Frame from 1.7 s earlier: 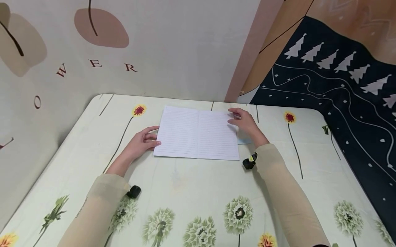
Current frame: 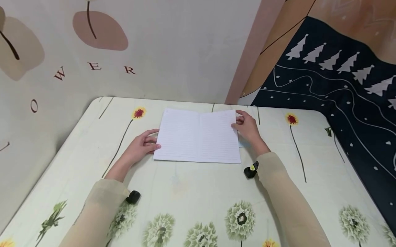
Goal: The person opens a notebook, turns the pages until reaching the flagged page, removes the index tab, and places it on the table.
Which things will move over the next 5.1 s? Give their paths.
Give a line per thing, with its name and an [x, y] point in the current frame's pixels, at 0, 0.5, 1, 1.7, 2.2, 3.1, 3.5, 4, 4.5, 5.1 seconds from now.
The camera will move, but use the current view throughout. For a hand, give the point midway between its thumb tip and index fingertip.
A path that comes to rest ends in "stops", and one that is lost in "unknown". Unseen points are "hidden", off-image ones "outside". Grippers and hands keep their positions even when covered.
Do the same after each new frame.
white lined notebook page: [219, 137] [219, 137] [219, 138] [214, 138] [203, 137] [185, 137] [179, 137] [179, 141] stops
left hand: [154, 137] [154, 137] [153, 137] [154, 137] [154, 137] [153, 137] [153, 137] [149, 134] [160, 123] [184, 120]
right hand: [229, 117] [220, 123] [217, 125] [211, 129] [206, 128] [195, 130] [189, 131] [193, 130] [211, 124] [235, 122]

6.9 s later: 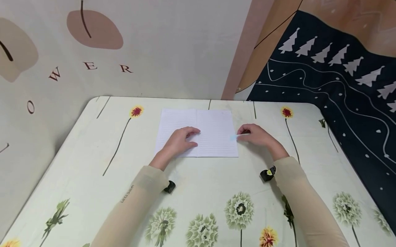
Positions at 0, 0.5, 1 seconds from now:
light blue index tab: [239, 137] [244, 134] [249, 134]
right hand: [233, 137] [239, 133] [244, 134]

